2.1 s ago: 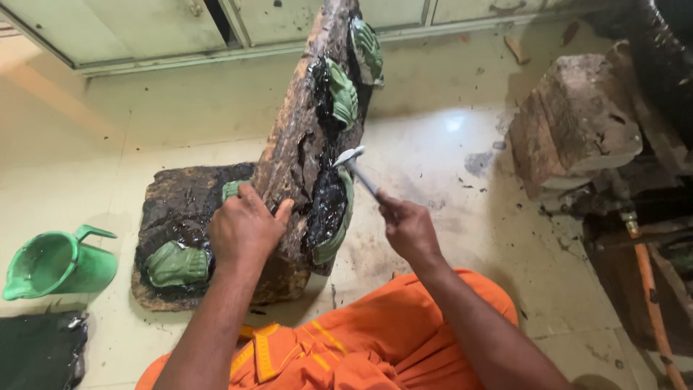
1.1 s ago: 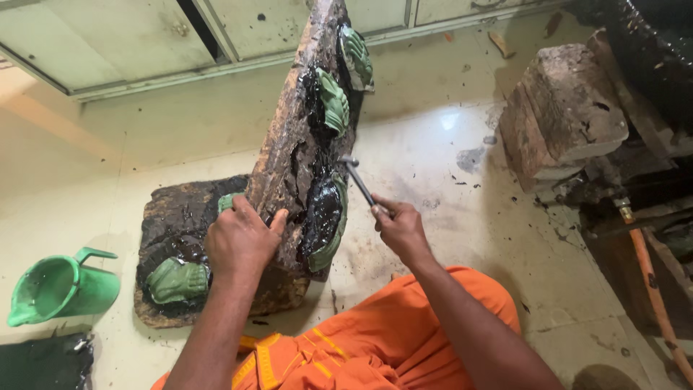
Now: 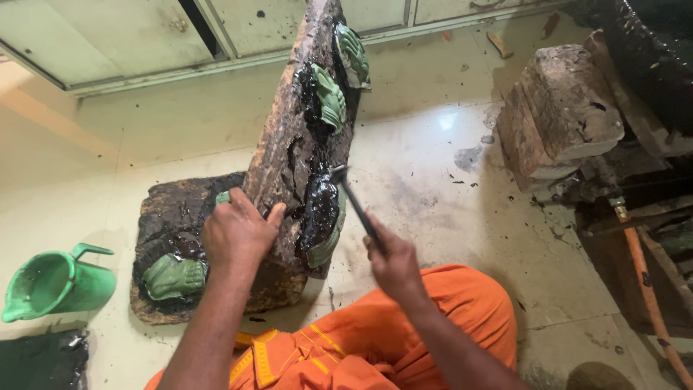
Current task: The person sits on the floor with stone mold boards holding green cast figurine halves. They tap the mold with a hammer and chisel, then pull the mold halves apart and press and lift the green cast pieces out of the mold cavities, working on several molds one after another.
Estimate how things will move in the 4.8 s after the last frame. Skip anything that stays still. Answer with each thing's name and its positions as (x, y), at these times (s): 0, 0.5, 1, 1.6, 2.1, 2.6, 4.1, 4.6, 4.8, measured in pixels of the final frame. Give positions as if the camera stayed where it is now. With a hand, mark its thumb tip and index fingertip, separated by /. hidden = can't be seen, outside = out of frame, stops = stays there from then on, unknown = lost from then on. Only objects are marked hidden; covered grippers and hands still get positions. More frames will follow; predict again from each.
small hammer with dark handle: (361, 213) (398, 225) (408, 221) (410, 219) (410, 218) (412, 220) (417, 196) (419, 216) (416, 207)
wooden board with three green casts: (305, 141) (302, 144) (304, 145) (315, 158) (322, 172) (323, 174) (327, 168) stops
left hand: (280, 207)/(241, 208) (273, 199)/(229, 198) (270, 198)/(236, 202) (285, 224)/(253, 213) (302, 247)/(286, 245) (300, 251)/(287, 250) (176, 370)/(143, 369) stops
right hand: (366, 241)/(368, 212) (395, 229)/(398, 211) (406, 227)/(407, 207) (412, 229)/(410, 207) (413, 230)/(411, 209) (414, 229)/(412, 208) (427, 208)/(429, 194) (424, 225)/(415, 209) (419, 215)/(412, 197)

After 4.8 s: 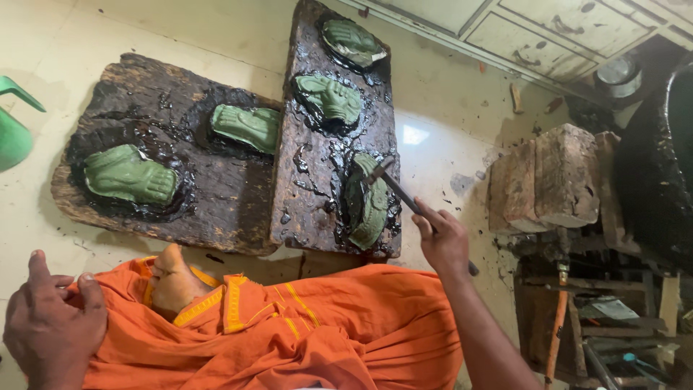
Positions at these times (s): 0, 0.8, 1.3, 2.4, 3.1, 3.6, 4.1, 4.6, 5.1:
small hammer with dark handle: (416, 209) (407, 200) (408, 189) (408, 166) (409, 166) (403, 159) (398, 184) (464, 236) (469, 285)
left hand: (78, 284)/(41, 273) (92, 276)/(59, 264) (93, 274)/(62, 263) (102, 274)/(75, 260) (99, 273)/(72, 262) (97, 271)/(71, 261) (96, 272)/(72, 260) (84, 270)/(59, 260) (48, 256)/(10, 245)
right hand: (415, 217)/(417, 199) (404, 206)/(405, 188) (404, 194)/(406, 176) (405, 169)/(396, 161) (406, 167)/(403, 157) (401, 161)/(395, 155) (394, 183)/(388, 177) (461, 233)/(457, 222) (470, 291)/(466, 275)

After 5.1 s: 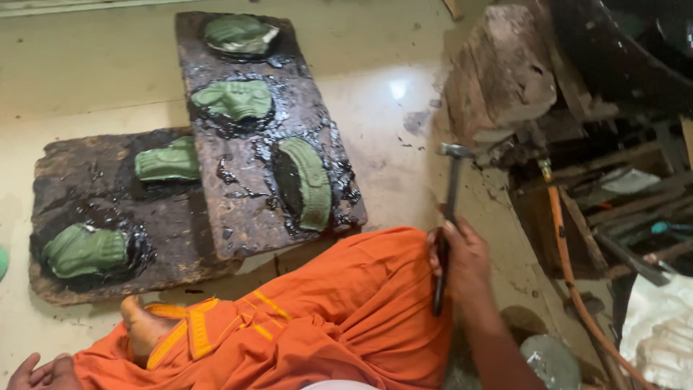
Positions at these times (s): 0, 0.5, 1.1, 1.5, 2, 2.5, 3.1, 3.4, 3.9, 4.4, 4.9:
small hammer with dark handle: (446, 222) (369, 237) (315, 253) (320, 266) (326, 273) (316, 263) (227, 261) (49, 259) outside outside (403, 127)
left hand: (57, 342)/(24, 345) (283, 303)/(282, 271) (310, 292)/(308, 270) (316, 299)/(305, 273) (319, 305)/(309, 275) (312, 297)/(306, 272) (237, 312)/(182, 288) (117, 358)/(84, 348) (134, 354)/(111, 339) (127, 361)/(106, 351) (141, 308)/(106, 303)
right hand: (448, 228)/(442, 214) (368, 246)/(355, 233) (347, 206)/(358, 187) (358, 214)/(361, 208) (377, 232)/(372, 235) outside/(685, 5) (240, 276)/(235, 278) (62, 269)/(80, 274) outside (9, 241)/outside (404, 141)/(399, 141)

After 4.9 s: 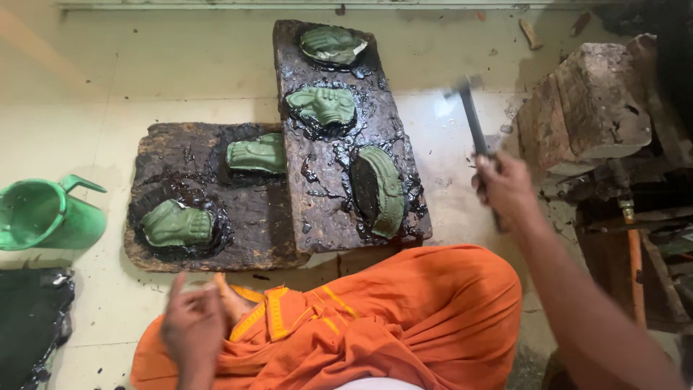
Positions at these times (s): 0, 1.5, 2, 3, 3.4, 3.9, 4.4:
small hammer with dark handle: (481, 149) (413, 189) (418, 166) (389, 174) (385, 178) (385, 185) (396, 165)
wooden board with three green casts: (346, 135) (337, 99) (335, 103) stops
left hand: (215, 284)/(184, 275) (316, 167)/(265, 153) (310, 168)/(261, 146) (312, 170)/(267, 149) stops
right hand: (480, 163)/(473, 162) (404, 196)/(402, 190) (416, 188)/(425, 163) (401, 192)/(395, 173) (398, 196)/(389, 176) (402, 203)/(388, 181) (403, 190)/(395, 168)

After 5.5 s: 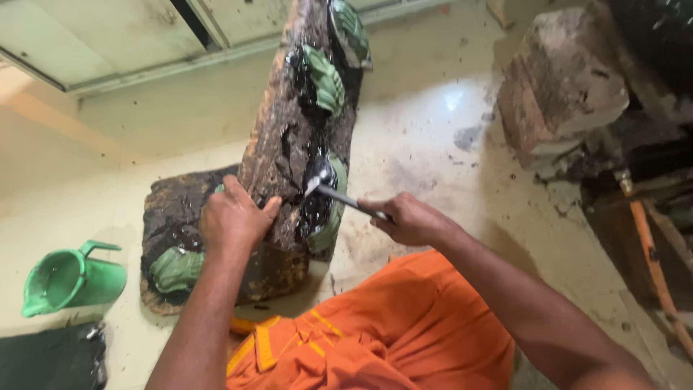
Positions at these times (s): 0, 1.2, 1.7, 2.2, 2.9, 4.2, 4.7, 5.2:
small hammer with dark handle: (360, 206) (360, 212) (364, 224) (359, 231) (385, 229) (372, 203) (368, 181) (368, 201)
left hand: (277, 201)/(234, 194) (278, 199)/(234, 188) (277, 201)/(233, 192) (276, 201)/(233, 194) (281, 203)/(236, 194) (270, 206)/(221, 197) (273, 206)/(224, 197) (277, 204)/(231, 197)
right hand: (377, 219)/(361, 200) (380, 239)/(363, 224) (381, 248)/(363, 228) (378, 250)/(359, 229) (399, 251)/(386, 226) (387, 217)/(378, 200) (379, 197)/(368, 180) (383, 218)/(373, 201)

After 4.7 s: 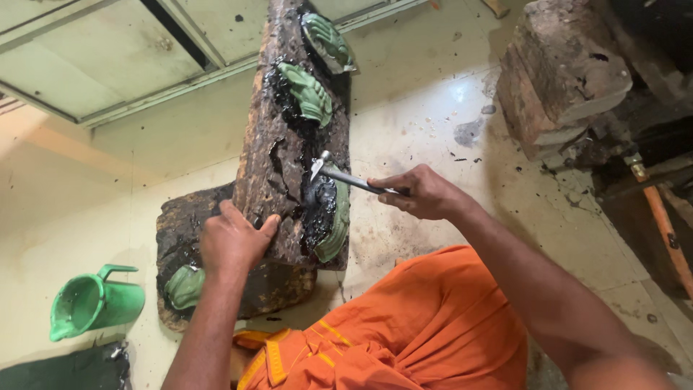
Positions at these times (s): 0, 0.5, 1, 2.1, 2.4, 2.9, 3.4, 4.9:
small hammer with dark handle: (368, 186) (370, 206) (370, 228) (375, 234) (383, 209) (372, 200) (370, 204) (417, 192)
left hand: (276, 219)/(227, 214) (279, 217)/(234, 213) (280, 216)/(237, 212) (282, 214)/(238, 210) (285, 213)/(243, 207) (283, 213)/(239, 203) (282, 212)/(240, 205) (251, 208)/(215, 212)
right hand: (381, 202)/(368, 185) (386, 222)/(375, 206) (392, 240)/(376, 226) (388, 252)/(375, 233) (393, 228)/(385, 211) (378, 214)/(375, 199) (379, 215)/(372, 200) (406, 195)/(414, 183)

